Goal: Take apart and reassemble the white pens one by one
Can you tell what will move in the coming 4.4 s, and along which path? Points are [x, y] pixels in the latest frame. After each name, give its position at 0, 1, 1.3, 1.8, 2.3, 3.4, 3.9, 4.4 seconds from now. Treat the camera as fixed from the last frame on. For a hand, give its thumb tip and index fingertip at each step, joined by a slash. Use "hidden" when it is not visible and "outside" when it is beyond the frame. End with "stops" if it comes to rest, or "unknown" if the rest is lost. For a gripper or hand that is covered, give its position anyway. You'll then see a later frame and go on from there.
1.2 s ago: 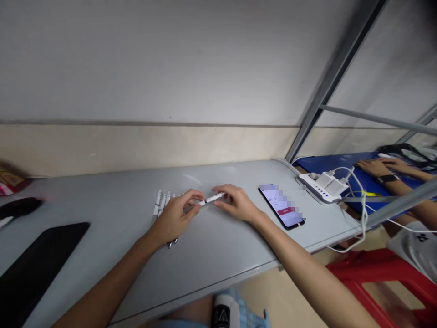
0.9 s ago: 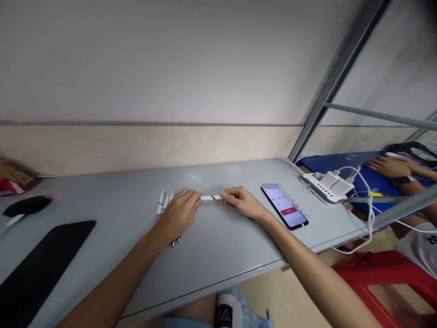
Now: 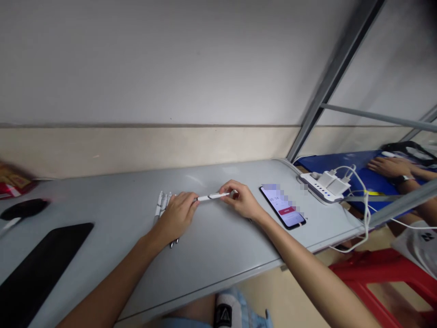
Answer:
left hand: [199, 203]/[200, 206] [198, 201]/[197, 208] [198, 201]/[197, 209] [194, 199]/[200, 196] [197, 201]/[202, 200] [199, 203]/[201, 206] stops
right hand: [221, 197]/[219, 195] [220, 199]/[217, 192] [222, 200]/[218, 199] [233, 190]/[226, 189] [226, 195]/[220, 191] [222, 197]/[224, 205] [220, 203]/[219, 196] [221, 200]/[220, 202]

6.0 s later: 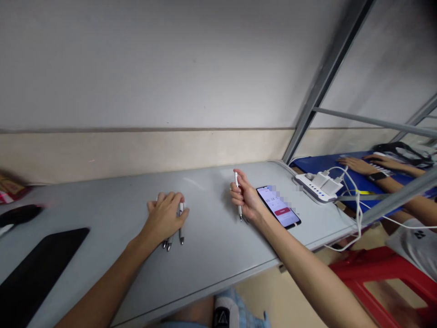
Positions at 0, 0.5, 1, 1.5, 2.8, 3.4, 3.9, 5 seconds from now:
white pen with grey grip: [238, 196] [242, 193] [246, 205] [244, 207] hidden hidden hidden hidden
white pen with grey grip: [182, 223] [181, 218] [185, 214] [185, 214] [204, 202] [206, 202] [202, 200] [204, 205]
left hand: [187, 209]/[183, 206] [190, 211]/[188, 209] [189, 213]/[190, 211] [188, 213]/[190, 211] [199, 208]/[201, 208] [195, 207]/[197, 211] [193, 203]/[193, 210] [195, 207]/[194, 213]
right hand: [237, 177]/[234, 172] [242, 175]/[241, 173] [239, 187]/[237, 188] [240, 189]/[237, 194] [217, 197]/[217, 204] [217, 195]/[221, 210] [216, 198]/[214, 201] [216, 204]/[213, 205]

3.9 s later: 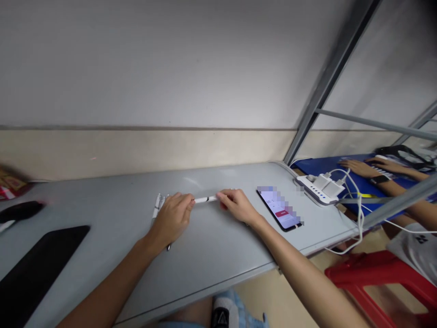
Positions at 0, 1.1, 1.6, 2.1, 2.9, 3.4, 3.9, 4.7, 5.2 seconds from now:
white pen with grey grip: [203, 200] [205, 204] [204, 204] [211, 195] [204, 204] [206, 204] [204, 204] stops
left hand: [194, 203]/[194, 210] [196, 206]/[195, 213] [199, 207]/[197, 210] [192, 203]/[200, 200] [197, 208]/[198, 212] [197, 208]/[199, 211] [197, 207]/[199, 211] [197, 208]/[198, 212] [192, 206]/[194, 211]
right hand: [217, 198]/[215, 201] [217, 204]/[214, 205] [216, 205]/[211, 203] [228, 194]/[223, 191] [214, 205]/[211, 203] [219, 199]/[222, 211] [219, 202]/[221, 207] [217, 203]/[215, 202] [214, 205]/[211, 203]

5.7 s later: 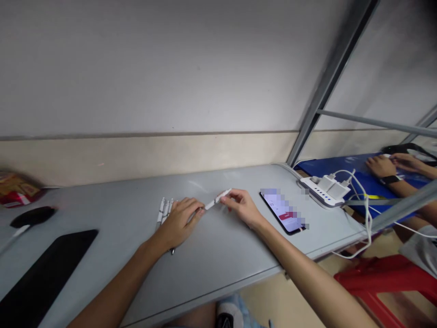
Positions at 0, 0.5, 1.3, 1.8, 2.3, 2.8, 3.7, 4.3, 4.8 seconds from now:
white pen with grey grip: [211, 204] [246, 198] [247, 194] [253, 208] [251, 211] [252, 216] [252, 216] hidden hidden
white pen with grey grip: hidden [179, 218] [187, 212] [189, 212] [188, 213] [188, 212] [193, 213] [205, 205] [210, 205]
left hand: [202, 212]/[205, 212] [182, 210]/[182, 209] [191, 213]/[190, 209] [191, 213]/[191, 212] [191, 213]/[190, 212] [190, 213]/[190, 212] [196, 214]/[197, 209] [203, 210]/[205, 208] [202, 210]/[202, 211]
right hand: [222, 198]/[220, 201] [243, 180]/[240, 174] [245, 179]/[242, 174] [248, 192]/[246, 193] [249, 195]/[249, 196] [248, 195]/[245, 196] [239, 191]/[237, 189] [222, 197]/[225, 207] [223, 196]/[226, 213]

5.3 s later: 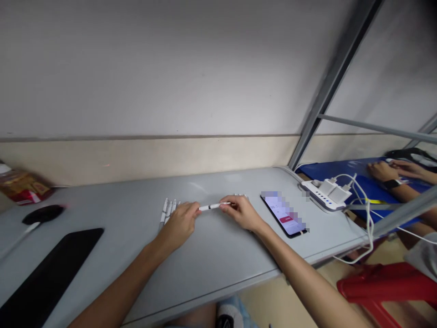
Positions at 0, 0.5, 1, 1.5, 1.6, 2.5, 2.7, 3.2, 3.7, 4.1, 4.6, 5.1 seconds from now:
left hand: [195, 212]/[199, 218] [201, 210]/[202, 212] [201, 210]/[202, 212] [200, 209]/[199, 216] [200, 209]/[201, 213] [201, 210]/[204, 209] [203, 212]/[203, 214] [201, 212]/[202, 215] [203, 212]/[204, 215] [203, 213]/[203, 216] stops
right hand: [221, 206]/[220, 210] [222, 204]/[220, 205] [222, 207]/[220, 199] [223, 207]/[220, 207] [227, 204]/[222, 203] [225, 204]/[218, 200] [222, 206]/[215, 201] [221, 210]/[220, 207] [221, 208]/[221, 209] [221, 211]/[221, 205] [221, 211]/[220, 206] [221, 213]/[217, 213]

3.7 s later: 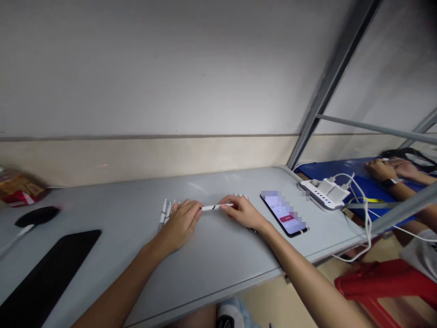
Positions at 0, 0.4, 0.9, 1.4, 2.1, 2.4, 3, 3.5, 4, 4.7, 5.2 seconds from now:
white pen with grey grip: [210, 208] [209, 208] [211, 210] [211, 212] [225, 199] [248, 198] [249, 198] [236, 203] [238, 212] stops
left hand: [204, 212]/[205, 215] [203, 213]/[204, 216] [203, 214]/[204, 218] [203, 214]/[204, 220] [199, 210]/[203, 208] [193, 205]/[193, 206] [184, 206]/[184, 206] [184, 208]/[184, 207] stops
right hand: [222, 208]/[222, 210] [222, 211]/[221, 205] [222, 211]/[221, 206] [221, 213]/[218, 213] [239, 186]/[234, 188] [247, 182]/[245, 175] [248, 180]/[246, 175] [231, 186]/[229, 186] [232, 198]/[230, 193] [235, 198]/[232, 192] [235, 193]/[233, 188]

